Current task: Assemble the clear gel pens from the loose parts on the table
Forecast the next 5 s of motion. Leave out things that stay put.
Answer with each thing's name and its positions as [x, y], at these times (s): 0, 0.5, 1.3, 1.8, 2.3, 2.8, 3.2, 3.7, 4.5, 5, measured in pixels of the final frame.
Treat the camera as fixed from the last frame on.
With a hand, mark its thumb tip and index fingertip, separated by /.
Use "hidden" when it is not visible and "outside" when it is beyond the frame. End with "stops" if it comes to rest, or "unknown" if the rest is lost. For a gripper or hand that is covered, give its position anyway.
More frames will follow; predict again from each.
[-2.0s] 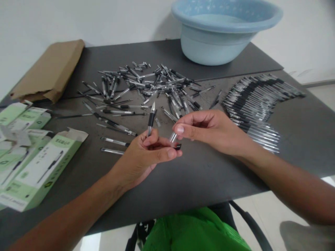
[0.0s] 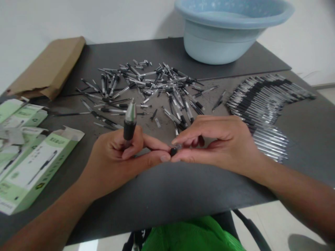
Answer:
clear gel pen with black grip and silver tip: [129, 134] [136, 122] [120, 124] [126, 132] [121, 124] [138, 131] [139, 130] [136, 127] [130, 126] [126, 129]
clear pen cap: [178, 147] [175, 149] [169, 156] [169, 154] [170, 148] [164, 159] [165, 157] [163, 161] [156, 144] [160, 148]
black pen cap clip: [173, 151] [169, 155] [164, 145] [164, 148] [155, 135] [158, 136] [161, 136] [164, 136] [172, 144] [163, 150]
left hand: [170, 154]/[128, 166] [172, 158]/[133, 157] [167, 146]/[127, 160] [163, 147]/[121, 167] [156, 134]/[130, 155] [163, 141]/[141, 160] [165, 141]/[147, 158] [173, 143]/[144, 156] [159, 128]/[141, 145] [158, 132]/[137, 154]
right hand: [173, 162]/[174, 147] [173, 160]/[169, 149] [166, 181]/[170, 163] [169, 170]/[163, 157] [169, 159]/[164, 148] [157, 170]/[166, 160] [159, 167]/[167, 158] [166, 154]/[167, 127] [175, 140]/[172, 130] [163, 163]/[158, 150]

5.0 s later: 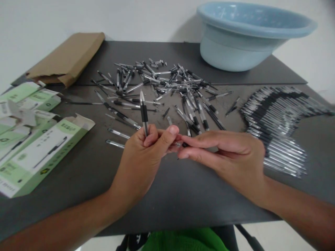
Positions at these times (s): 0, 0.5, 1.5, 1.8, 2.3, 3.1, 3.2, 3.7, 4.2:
clear gel pen with black grip and silver tip: [145, 121] [145, 120] [145, 122] [144, 126] [142, 133] [147, 121] [147, 121] [148, 117] [156, 119]
clear pen cap: [177, 144] [176, 141] [186, 136] [188, 138] [188, 138] [190, 140] [191, 141] [191, 145] [195, 149]
black pen cap clip: [185, 145] [183, 146] [194, 133] [195, 134] [195, 134] [194, 138] [195, 138] [194, 145] [198, 147]
left hand: [177, 127]/[153, 147] [176, 131]/[150, 152] [183, 142]/[147, 156] [184, 144]/[147, 159] [180, 147]/[144, 166] [188, 145]/[147, 161] [190, 147]/[147, 161] [191, 150]/[147, 156] [194, 154]/[152, 158]
right hand: [181, 159]/[182, 144] [181, 148]/[179, 139] [193, 143]/[196, 129] [191, 143]/[196, 130] [191, 145]/[198, 131] [198, 151]/[192, 144] [199, 152]/[193, 144] [198, 158]/[198, 156] [198, 159]/[196, 141]

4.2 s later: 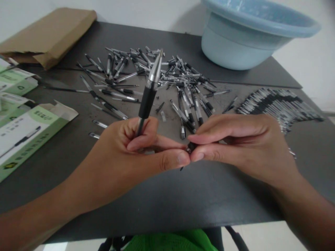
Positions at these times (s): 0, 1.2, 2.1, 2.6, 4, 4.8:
clear gel pen with black grip and silver tip: [144, 112] [138, 103] [145, 118] [113, 94] [115, 90] [122, 95]
clear pen cap: [187, 149] [184, 149] [175, 146] [181, 135] [189, 150] [189, 152]
black pen cap clip: [191, 148] [186, 150] [180, 146] [186, 131] [199, 151] [197, 155]
left hand: [186, 155]/[136, 157] [185, 154]/[133, 149] [175, 149]/[166, 142] [183, 144]/[127, 148] [175, 149]/[118, 144] [174, 149]/[120, 146]
right hand: [190, 161]/[189, 140] [190, 167]/[184, 150] [183, 160]/[183, 144] [188, 142]/[189, 125] [199, 178]/[223, 152] [201, 175]/[216, 154]

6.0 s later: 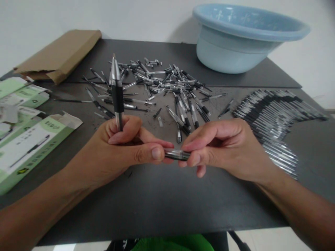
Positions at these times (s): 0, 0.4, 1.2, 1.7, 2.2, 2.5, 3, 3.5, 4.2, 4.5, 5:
clear gel pen with black grip and silver tip: [118, 107] [127, 109] [133, 111] [145, 124] [161, 163] [163, 160] [165, 161] [165, 160] [170, 157] stops
clear pen cap: [176, 154] [175, 148] [174, 146] [202, 142] [210, 125] [207, 126] [207, 133] [212, 133] [196, 144] [196, 143] [195, 142]
black pen cap clip: [182, 157] [181, 150] [179, 148] [209, 135] [209, 120] [203, 123] [205, 129] [209, 129] [207, 130] [206, 131] [204, 132]
left hand: [163, 151]/[116, 149] [170, 145]/[124, 146] [172, 144]/[131, 144] [172, 155]/[141, 156] [162, 158]/[148, 188] [161, 160]/[146, 194] [167, 162]/[149, 194] [167, 161]/[151, 190] [173, 160]/[155, 185] [175, 160]/[160, 180] [177, 158]/[163, 178]
right hand: [187, 167]/[189, 150] [183, 160]/[183, 143] [185, 172]/[180, 134] [200, 141]/[202, 135] [210, 114]/[215, 122] [205, 126]/[211, 128] [202, 131]/[226, 141] [208, 123]/[234, 141] [191, 146]/[223, 150] [194, 149]/[224, 149] [192, 153]/[227, 150]

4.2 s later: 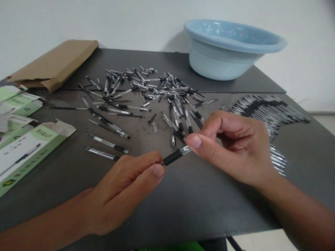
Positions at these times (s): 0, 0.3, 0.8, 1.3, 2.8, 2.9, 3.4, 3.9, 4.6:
clear gel pen with black grip and silver tip: [162, 163] [163, 161] [164, 161] [165, 162] [249, 176] [250, 177] [255, 182] [255, 180] [257, 182]
black pen cap clip: [195, 136] [194, 137] [193, 137] [188, 136] hidden hidden hidden hidden hidden
left hand: [165, 166]/[148, 192] [167, 166]/[153, 187] [169, 164]/[156, 185] [165, 168]/[159, 191] [178, 194]/[175, 198] [178, 195]/[175, 199] [182, 201]/[173, 202] [184, 205]/[174, 202] [183, 204]/[166, 210]
right hand: [180, 152]/[211, 155] [182, 154]/[212, 154] [180, 158]/[215, 154] [170, 178]/[170, 153] [247, 184]/[244, 173] [250, 185]/[248, 176] [257, 189]/[253, 183] [255, 186]/[255, 183] [259, 191]/[262, 183]

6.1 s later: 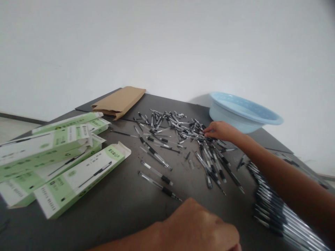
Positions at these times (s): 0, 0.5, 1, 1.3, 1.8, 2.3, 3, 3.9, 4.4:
empty clear pen barrel with black grip: hidden [218, 160] [213, 185] [212, 192] [217, 199] [219, 203] [213, 202] [235, 222] [239, 236]
black ink refill: hidden hidden hidden hidden hidden [193, 126] [225, 141] [289, 163] [293, 174]
left hand: outside [223, 190]/[215, 182] [209, 171]/[212, 184] [208, 174]/[212, 189] [216, 180]/[215, 192] [219, 184]/[217, 196] [212, 180]/[216, 198] [237, 223]/[236, 226] [241, 234]/[242, 234]
right hand: [205, 135]/[205, 131] [219, 148]/[216, 145] [215, 163]/[209, 165] [194, 129]/[193, 125] [192, 130]/[190, 125] [191, 132]/[189, 127] [221, 143]/[215, 139] [279, 176]/[284, 159] [294, 190]/[285, 149]

